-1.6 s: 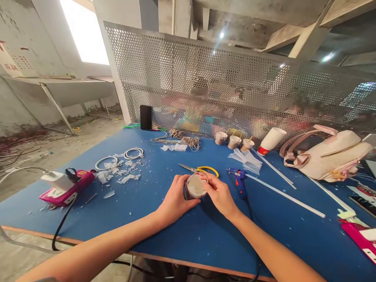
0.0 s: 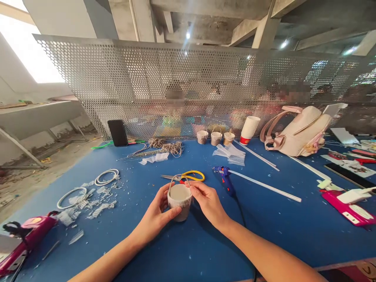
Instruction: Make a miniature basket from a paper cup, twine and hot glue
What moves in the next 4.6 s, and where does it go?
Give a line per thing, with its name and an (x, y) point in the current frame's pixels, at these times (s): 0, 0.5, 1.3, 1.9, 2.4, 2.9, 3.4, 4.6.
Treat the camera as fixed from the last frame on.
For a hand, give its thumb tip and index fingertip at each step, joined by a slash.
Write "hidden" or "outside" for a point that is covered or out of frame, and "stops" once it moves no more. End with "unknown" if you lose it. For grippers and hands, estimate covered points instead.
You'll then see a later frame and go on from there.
paper cup basket with twine handle: (180, 200) (180, 200) (182, 210) (180, 209) (182, 206) (182, 207) (181, 208) (181, 210)
left hand: (180, 206)/(175, 185) (182, 210)/(176, 187) (180, 231)/(176, 194) (185, 226)/(175, 196) (181, 219)/(175, 194) (184, 223)/(174, 200) (184, 222)/(176, 201) (167, 205)/(172, 209)
right hand: (190, 187)/(183, 185) (190, 188)/(184, 187) (192, 202)/(187, 193) (190, 199)/(185, 198) (192, 190)/(185, 191) (193, 201)/(189, 200) (193, 199)/(189, 204) (199, 204)/(189, 214)

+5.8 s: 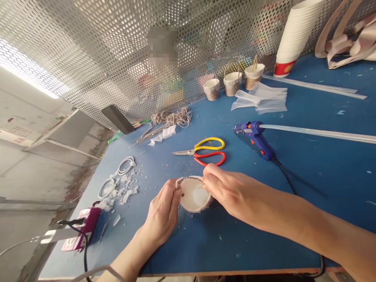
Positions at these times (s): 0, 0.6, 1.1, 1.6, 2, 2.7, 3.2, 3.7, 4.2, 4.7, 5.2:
paper cup basket with twine handle: (195, 195) (194, 195) (195, 195) (200, 197) (199, 198) (198, 199) (201, 199) (204, 192) stops
left hand: (177, 192)/(187, 190) (174, 199)/(182, 200) (180, 203)/(185, 201) (188, 210)/(193, 207) (197, 213)/(193, 211) (188, 184)/(198, 180) (200, 182)/(199, 181) (198, 176)/(202, 174) (195, 178)/(202, 179) (193, 177)/(200, 177) (192, 177)/(199, 177)
right hand: (221, 187)/(215, 200) (250, 173)/(241, 170) (267, 143)/(271, 147) (209, 180)/(207, 181) (211, 179)/(206, 184) (208, 178)/(203, 184) (205, 178)/(201, 186) (205, 176)/(197, 172) (207, 174)/(199, 176) (206, 173)/(199, 177) (203, 173)/(198, 178)

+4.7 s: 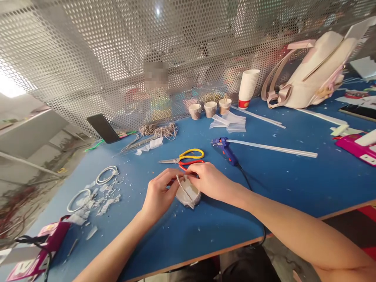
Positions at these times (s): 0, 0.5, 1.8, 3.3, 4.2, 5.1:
blue hot glue gun: (223, 146) (223, 146) (224, 182) (199, 208) (201, 207) (199, 203)
right hand: (189, 176)/(184, 180) (187, 176)/(183, 180) (222, 190)/(222, 188) (217, 199)/(211, 206) (222, 195)/(215, 205) (219, 194)/(215, 204)

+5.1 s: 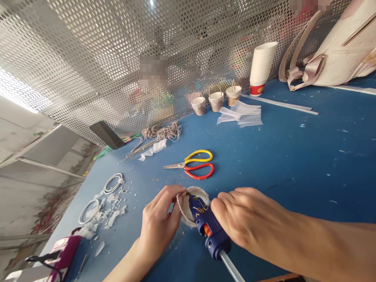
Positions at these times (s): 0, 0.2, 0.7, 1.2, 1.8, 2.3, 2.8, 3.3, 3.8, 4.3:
blue hot glue gun: (209, 227) (211, 236) (209, 231) (211, 235) (209, 227) (208, 226) (211, 227) (208, 224) (237, 190) (236, 179)
right hand: (235, 211)/(231, 225) (235, 213)/(228, 225) (233, 215)/(228, 226) (232, 212)/(228, 226) (237, 209)/(229, 223) (236, 209)/(227, 222) (237, 206)/(229, 223) (238, 208)/(230, 223) (238, 198)/(243, 203) (229, 194)/(236, 202)

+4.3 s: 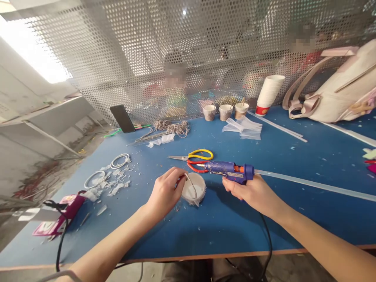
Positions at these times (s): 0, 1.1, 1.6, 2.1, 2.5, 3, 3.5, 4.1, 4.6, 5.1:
blue hot glue gun: (230, 172) (214, 172) (215, 176) (213, 173) (214, 175) (216, 172) (218, 168) (227, 168) (240, 174) (249, 193)
left hand: (183, 176)/(188, 178) (178, 178)/(183, 181) (179, 179)/(184, 179) (177, 181)/(183, 180) (178, 185)/(183, 176) (177, 203)/(185, 176) (198, 207)/(188, 184) (185, 182)/(192, 175) (195, 181)/(200, 182) (196, 179)/(204, 181)
right hand: (223, 181)/(227, 189) (205, 184)/(205, 182) (202, 194)/(205, 183) (197, 195)/(201, 185) (197, 195)/(201, 185) (202, 189)/(204, 179) (207, 181)/(208, 178) (214, 181)/(215, 178) (227, 186)/(230, 189) (236, 209)/(249, 223)

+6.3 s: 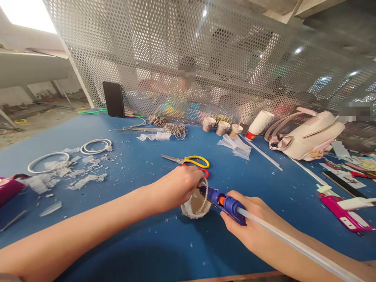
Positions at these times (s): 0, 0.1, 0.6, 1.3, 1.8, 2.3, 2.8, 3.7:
blue hot glue gun: (224, 204) (222, 203) (221, 201) (219, 204) (218, 202) (218, 204) (219, 207) (213, 211)

